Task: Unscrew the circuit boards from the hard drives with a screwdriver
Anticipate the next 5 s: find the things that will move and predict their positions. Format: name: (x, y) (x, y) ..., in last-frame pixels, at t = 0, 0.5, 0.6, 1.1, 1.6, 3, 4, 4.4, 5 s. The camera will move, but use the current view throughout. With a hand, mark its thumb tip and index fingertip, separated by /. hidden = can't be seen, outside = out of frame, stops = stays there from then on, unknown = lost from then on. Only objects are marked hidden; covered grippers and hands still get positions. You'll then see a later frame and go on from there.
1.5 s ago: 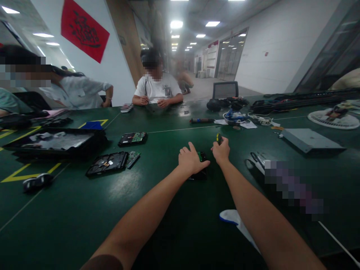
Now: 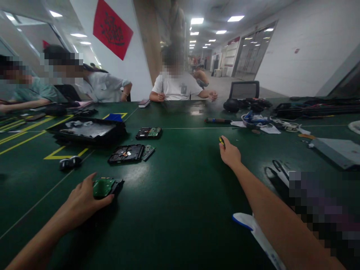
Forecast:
black hard drive with green board attached: (103, 193) (84, 186) (85, 187) (75, 193) stops
yellow and black screwdriver: (222, 141) (221, 141) (221, 141) (221, 140) (223, 140) (226, 149) (228, 137) (187, 163) (195, 162)
black hard drive with bare underside: (127, 154) (127, 154) (127, 154) (126, 154) (135, 153) (193, 149) (188, 153) (182, 151) (183, 151)
small green circuit board: (148, 152) (148, 152) (148, 152) (148, 152) (158, 151) (218, 152) (220, 141) (183, 159) (185, 159)
left hand: (111, 190)/(97, 173) (94, 183)/(82, 167) (99, 179)/(90, 163) (150, 161)/(139, 149) (160, 161)/(147, 149) (214, 162)/(199, 146) (189, 165)/(180, 142) (181, 168)/(175, 149) (182, 166)/(181, 156)
right hand: (221, 143)/(223, 136) (220, 143)/(222, 137) (220, 143)/(222, 137) (221, 143)/(222, 137) (223, 142)/(222, 138) (224, 148)/(227, 147) (223, 139)/(224, 136) (192, 161)/(187, 160) (193, 164)/(192, 159)

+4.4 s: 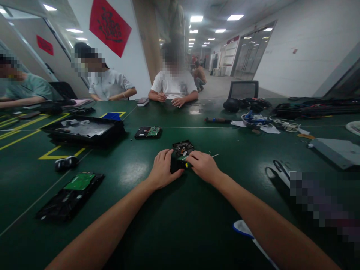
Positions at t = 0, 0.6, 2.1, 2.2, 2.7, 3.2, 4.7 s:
yellow and black screwdriver: (188, 164) (196, 163) (203, 161) (208, 155) (215, 154) (217, 153) (213, 154)
left hand: (181, 169)/(175, 150) (183, 166)/(181, 156) (185, 167)/(185, 157) (185, 167)/(185, 157) (179, 163)/(182, 154) stops
right hand: (193, 162)/(187, 161) (194, 164)/(193, 159) (197, 160)/(198, 158) (204, 153)/(205, 153) (210, 154)/(210, 151) (215, 151)/(213, 151) (210, 152)/(209, 153)

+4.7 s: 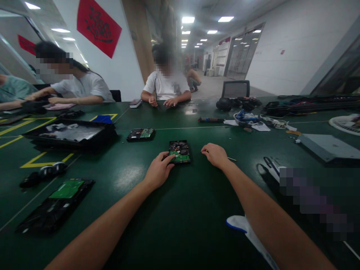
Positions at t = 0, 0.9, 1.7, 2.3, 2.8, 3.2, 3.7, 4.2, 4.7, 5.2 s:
yellow and black screwdriver: (206, 153) (213, 150) (205, 152) (219, 149) (217, 151) (212, 152) (211, 150) (219, 150) (217, 146) (218, 149)
black hard drive with bare underside: (179, 151) (180, 151) (180, 151) (180, 151) (181, 150) (182, 148) (180, 155) (187, 160) (189, 159) (189, 159)
small green circuit board: (181, 157) (181, 158) (181, 157) (181, 157) (182, 157) (180, 153) (172, 157) (178, 161) stops
left hand: (172, 163)/(176, 155) (172, 163)/(176, 155) (172, 163)/(176, 155) (172, 163)/(175, 154) (185, 165)/(180, 157) (186, 159)/(180, 154) (172, 168)/(171, 157) (180, 174)/(177, 161) (181, 172)/(179, 160) (181, 171)/(179, 159)
right hand: (203, 151)/(202, 152) (211, 152)/(210, 151) (204, 151)/(204, 152) (214, 150)/(213, 150) (212, 154)/(210, 152) (206, 153)/(208, 151) (207, 152)/(207, 152) (213, 153)/(214, 152) (212, 150)/(213, 151) (213, 153)/(213, 153)

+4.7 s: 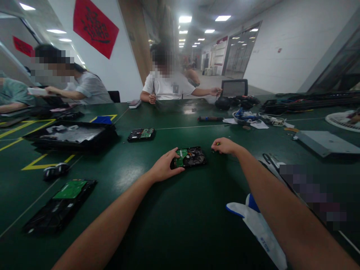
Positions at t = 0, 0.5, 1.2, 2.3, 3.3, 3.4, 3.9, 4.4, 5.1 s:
yellow and black screwdriver: (217, 144) (218, 147) (221, 145) (203, 149) (203, 149) (203, 149) (205, 146) (211, 134) (204, 133)
black hard drive with bare underside: (190, 157) (190, 158) (190, 157) (194, 164) (191, 164) (191, 164) (191, 163) (192, 163) (191, 160)
small green circuit board: (181, 157) (181, 157) (181, 157) (189, 154) (195, 159) (194, 159) (195, 158) (197, 158) (195, 155)
left hand: (183, 170)/(180, 158) (183, 170)/(180, 157) (182, 171)/(180, 156) (182, 165)/(185, 156) (195, 176)/(195, 155) (197, 176)/(195, 156) (197, 175)/(195, 157) (194, 176)/(195, 157) (192, 172)/(192, 155)
right hand: (212, 148)/(213, 149) (213, 151)/(214, 151) (217, 148)/(216, 148) (199, 154)/(200, 154) (198, 155)/(199, 155) (198, 156)/(199, 155) (198, 152)/(199, 152) (207, 140)/(203, 136) (202, 137)/(200, 127)

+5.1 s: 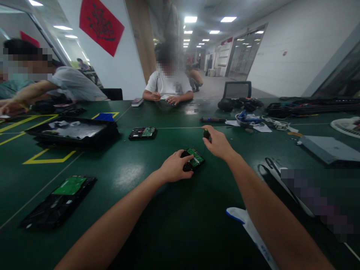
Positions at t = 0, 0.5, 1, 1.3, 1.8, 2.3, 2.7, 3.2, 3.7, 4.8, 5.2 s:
yellow and black screwdriver: (206, 135) (202, 135) (202, 136) (201, 135) (200, 135) (199, 135) (201, 134) (198, 132) (202, 135) (203, 133) (204, 131)
left hand: (193, 174)/(193, 156) (193, 173)/(193, 156) (193, 173)/(193, 156) (193, 173)/(193, 156) (193, 173)/(193, 156) (193, 173)/(193, 156) (193, 173)/(193, 155) (193, 173)/(193, 156) (193, 173)/(193, 156) (194, 173)/(193, 156) (196, 167)/(195, 151)
right hand: (204, 139)/(202, 128) (199, 138)/(197, 129) (198, 140)/(195, 130) (196, 140)/(194, 129) (197, 139)/(192, 126) (195, 137)/(193, 125) (197, 136)/(197, 128) (195, 135)/(196, 127) (197, 135)/(198, 129) (200, 135)/(201, 128) (202, 133)/(200, 127)

